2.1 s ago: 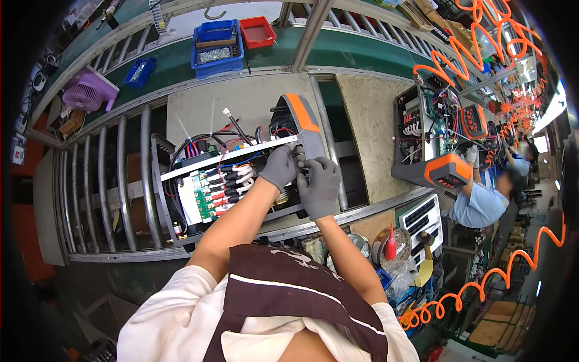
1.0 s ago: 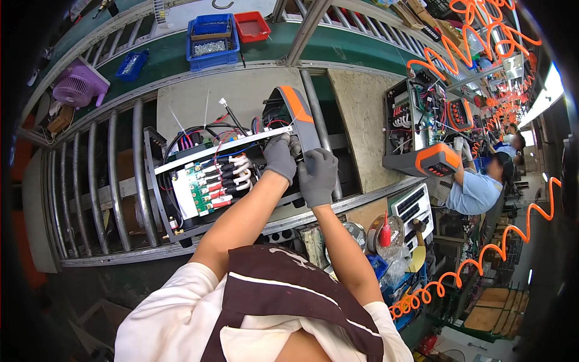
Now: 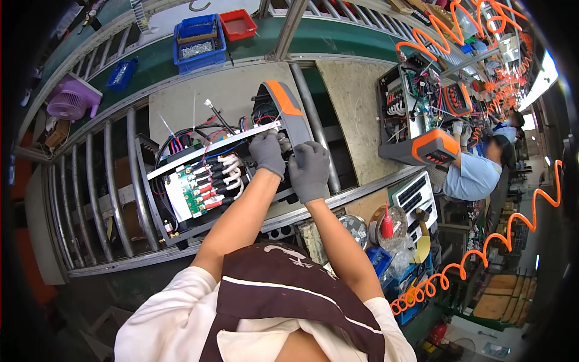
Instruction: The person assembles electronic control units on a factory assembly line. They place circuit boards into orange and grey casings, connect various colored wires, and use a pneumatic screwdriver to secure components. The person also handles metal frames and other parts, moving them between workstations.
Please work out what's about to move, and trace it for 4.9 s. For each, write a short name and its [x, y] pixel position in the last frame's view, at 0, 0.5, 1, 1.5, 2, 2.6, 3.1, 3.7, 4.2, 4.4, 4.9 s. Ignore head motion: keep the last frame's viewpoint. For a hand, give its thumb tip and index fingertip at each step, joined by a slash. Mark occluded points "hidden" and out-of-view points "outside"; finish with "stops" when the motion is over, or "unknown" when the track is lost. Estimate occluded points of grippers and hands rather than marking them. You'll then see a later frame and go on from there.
orange and grey open electronic unit: [224, 165] [229, 164] [227, 165] [229, 168] [237, 165] [240, 142] [238, 143] [220, 124] [225, 150] [230, 138] [230, 138]
left hand: [273, 128]/[275, 129] [274, 127]/[275, 129] [276, 128]/[279, 128] [283, 136]/[287, 130] [200, 131]/[198, 120] [201, 207]/[191, 196] [192, 218]/[182, 201] [190, 204]/[178, 200] [270, 208]/[273, 196] [377, 210]/[384, 208] [381, 210]/[378, 209]
right hand: [294, 159]/[300, 148] [294, 159]/[300, 148] [292, 159]/[301, 148] [295, 159]/[303, 147] [295, 184]/[328, 177] [297, 105]/[310, 84] [247, 193]/[272, 171] [254, 170]/[268, 136] [318, 260]/[319, 250] [374, 320]/[374, 317] [376, 323]/[381, 319]

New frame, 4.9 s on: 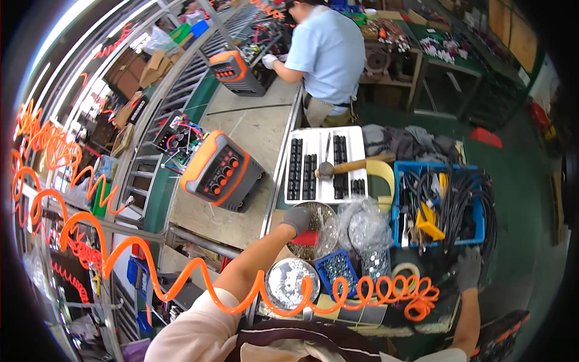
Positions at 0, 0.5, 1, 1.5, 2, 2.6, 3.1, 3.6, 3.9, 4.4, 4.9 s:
orange and grey open electronic unit: [176, 299] [176, 299] [176, 299] [176, 299] [176, 299] [176, 299] [176, 299] [176, 299] [176, 299] [176, 299] [189, 312]
pneumatic screwdriver with orange coiled hose: [470, 258] [478, 261] [503, 306] [343, 349] outside outside [137, 348] [127, 332] [130, 328] [135, 311] [137, 304]
left hand: [307, 217]/[307, 217] [304, 210]/[302, 209] [280, 203]/[284, 204] [246, 244]/[250, 247] [178, 321]/[183, 320] [169, 332]/[176, 338] [164, 325]/[168, 326] [163, 322]/[166, 323] [163, 323]/[165, 321] [159, 323]/[166, 321] [165, 300]/[150, 290]
right hand: [461, 267]/[462, 258] [472, 254]/[482, 243] [517, 304]/[531, 274] [354, 359]/[372, 337] outside outside [135, 355]/[115, 336] [126, 343]/[112, 322] [128, 337]/[115, 316] [130, 321]/[118, 299] [130, 313]/[120, 288]

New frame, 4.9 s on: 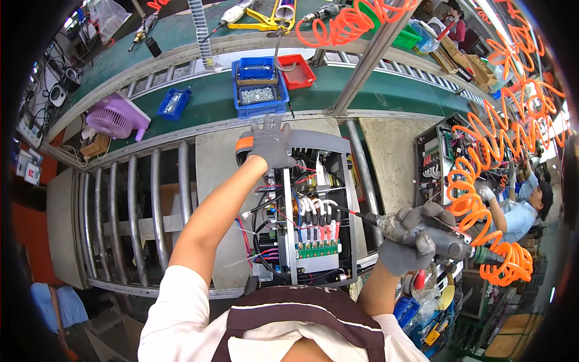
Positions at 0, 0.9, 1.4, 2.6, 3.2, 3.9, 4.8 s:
orange and grey open electronic unit: [299, 208] [305, 208] [308, 208] [306, 207] [305, 207] [304, 207] [299, 196]
pneumatic screwdriver with orange coiled hose: [429, 237] [411, 190] [357, 131] [319, 108] [332, 111] [316, 103] [448, 292]
left hand: [290, 161]/[286, 127] [288, 133]/[276, 132] [284, 134]/[276, 137] [282, 135]/[275, 139] [282, 136]/[275, 139] [283, 135]/[276, 139] [270, 124]/[264, 117]
right hand: [425, 239]/[451, 210] [399, 188]/[431, 158] [339, 134]/[371, 101] [296, 128]/[305, 95] [314, 126]/[313, 110] [291, 119]/[302, 96] [424, 306]/[438, 290]

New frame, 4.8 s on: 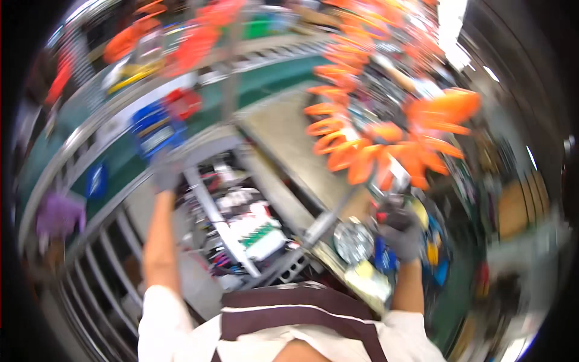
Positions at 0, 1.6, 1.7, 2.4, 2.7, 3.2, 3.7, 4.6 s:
orange and grey open electronic unit: [231, 208] [227, 216] [227, 216] [199, 206] [206, 220] [243, 240] [243, 232] [221, 236]
left hand: [172, 159]/[165, 156] [204, 288]/[217, 294] [205, 289]/[217, 294] [135, 245]/[143, 257] [162, 262]/[162, 266] [240, 294]/[233, 293] [240, 298]/[235, 298] [218, 296]/[212, 291]
right hand: [380, 227]/[383, 206] [332, 226]/[335, 210] [312, 221]/[315, 203] [246, 250]/[244, 238] [254, 254]/[252, 247] [296, 186]/[289, 180] [232, 158]/[228, 146] [388, 311]/[392, 306]

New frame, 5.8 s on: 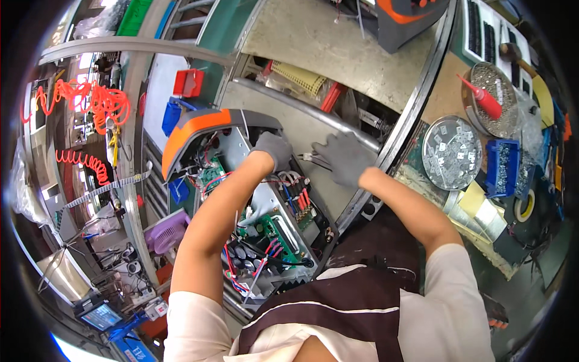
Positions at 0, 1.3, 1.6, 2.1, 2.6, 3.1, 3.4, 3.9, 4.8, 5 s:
black-handled cutting pliers: [315, 159] [271, 151] [269, 153] [267, 161] [268, 160] [321, 203] [288, 217] [301, 213] [317, 242] [283, 216]
bunch of white cable tie offcuts: hidden hidden hidden [268, 123] [274, 121] [175, 178] [191, 192] [216, 213] [240, 241] [183, 224]
left hand: [283, 162]/[277, 156] [255, 127]/[248, 125] [258, 129]/[246, 123] [268, 132]/[260, 138] [277, 126]/[266, 133] [175, 187]/[187, 194] [216, 243]/[220, 220] [222, 219]/[238, 216] [245, 256]/[260, 247] [182, 223]/[200, 222]
right hand: [336, 165]/[320, 145] [287, 167]/[279, 139] [279, 172]/[279, 144] [282, 179]/[277, 151] [277, 176]/[272, 162] [324, 231]/[307, 191] [303, 230]/[271, 206] [309, 238]/[290, 212] [320, 260]/[298, 238] [291, 249]/[264, 214]

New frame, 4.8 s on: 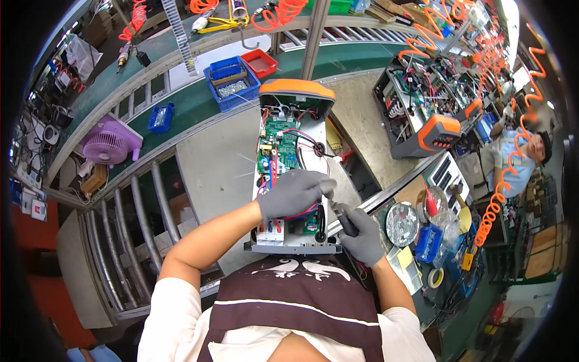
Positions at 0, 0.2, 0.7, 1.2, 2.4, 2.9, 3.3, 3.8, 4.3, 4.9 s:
black-handled cutting pliers: [344, 219] [350, 182] [303, 118] [302, 117] [296, 120] [291, 125] [284, 117] hidden hidden [264, 120]
bunch of white cable tie offcuts: [324, 176] [249, 130] [269, 106] [275, 106] [266, 102] [268, 107] [242, 116] [263, 95] [268, 102] hidden
left hand: [331, 186]/[324, 194] [253, 128]/[270, 143] [276, 108]/[276, 111] [283, 108]/[286, 113] [278, 107]/[283, 106] [279, 112]/[285, 110] [249, 115]/[254, 112] [264, 100]/[267, 102] [267, 106]/[264, 112] [259, 137]/[262, 142]
right hand: [345, 231]/[343, 206] [350, 204]/[354, 170] [310, 122]/[312, 104] [308, 124]/[308, 110] [303, 127]/[310, 115] [299, 133]/[304, 124] [293, 125]/[294, 111] [283, 116]/[287, 107] [285, 114]/[288, 108] [274, 128]/[267, 121]

